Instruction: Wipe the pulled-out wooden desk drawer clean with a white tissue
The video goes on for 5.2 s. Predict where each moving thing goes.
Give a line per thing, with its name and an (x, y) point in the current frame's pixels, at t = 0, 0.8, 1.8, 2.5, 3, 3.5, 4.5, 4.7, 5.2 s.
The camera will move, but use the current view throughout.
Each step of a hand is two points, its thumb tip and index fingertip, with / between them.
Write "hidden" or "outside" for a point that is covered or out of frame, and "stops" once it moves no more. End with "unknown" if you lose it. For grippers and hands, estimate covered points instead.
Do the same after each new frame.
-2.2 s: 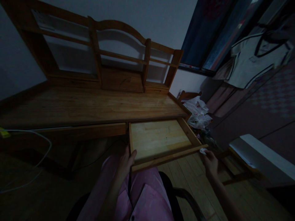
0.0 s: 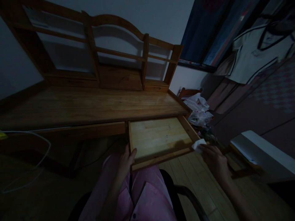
white tissue: (199, 145) (194, 145) (186, 156) (185, 156) (184, 156) (183, 156) (181, 157) (187, 155) (177, 157)
right hand: (204, 152)/(197, 147) (200, 153)/(193, 149) (185, 157)/(187, 155) (184, 158)/(184, 155) (185, 158)/(184, 155) unknown

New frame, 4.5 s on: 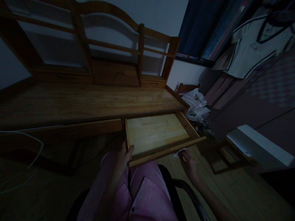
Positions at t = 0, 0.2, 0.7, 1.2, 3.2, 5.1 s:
white tissue: (179, 152) (184, 150) (175, 152) (163, 158) (189, 139) hidden
right hand: (181, 156)/(178, 155) (187, 154)/(184, 152) (178, 157)/(174, 154) (167, 165)/(163, 164) (195, 138)/(193, 140) unknown

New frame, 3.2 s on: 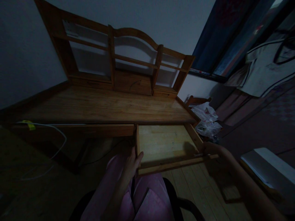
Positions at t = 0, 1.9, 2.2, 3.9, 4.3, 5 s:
white tissue: (199, 155) hidden (157, 127) (186, 153) (158, 159) (157, 157)

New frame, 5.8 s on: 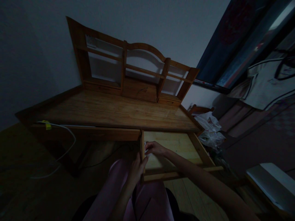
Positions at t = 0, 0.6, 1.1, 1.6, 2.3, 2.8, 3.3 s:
white tissue: (147, 152) (150, 168) (161, 167) (155, 163) (156, 137) (169, 143) (191, 136)
right hand: (145, 155)/(147, 150) (153, 172)/(147, 172) (166, 169)/(163, 169) (159, 162)/(155, 161) (158, 141)/(157, 140) (172, 145)/(169, 141) (191, 141)/(188, 139)

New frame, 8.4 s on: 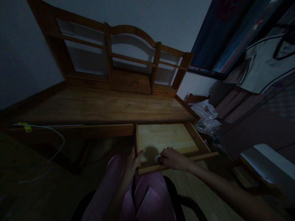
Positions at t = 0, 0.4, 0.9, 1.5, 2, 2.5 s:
white tissue: (158, 159) (156, 159) (151, 157) (166, 157) (161, 158) (158, 160)
right hand: (159, 160)/(162, 164) (158, 159)/(161, 165) (153, 152)/(156, 159) (166, 158)/(170, 161) (161, 158)/(165, 161) (159, 160)/(163, 162)

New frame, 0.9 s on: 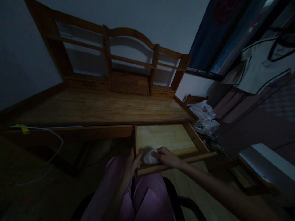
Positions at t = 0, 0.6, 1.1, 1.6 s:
white tissue: (150, 157) (165, 158) (160, 159) (157, 161)
right hand: (152, 152)/(155, 159) (165, 159)/(169, 162) (160, 158)/(164, 161) (158, 160)/(162, 163)

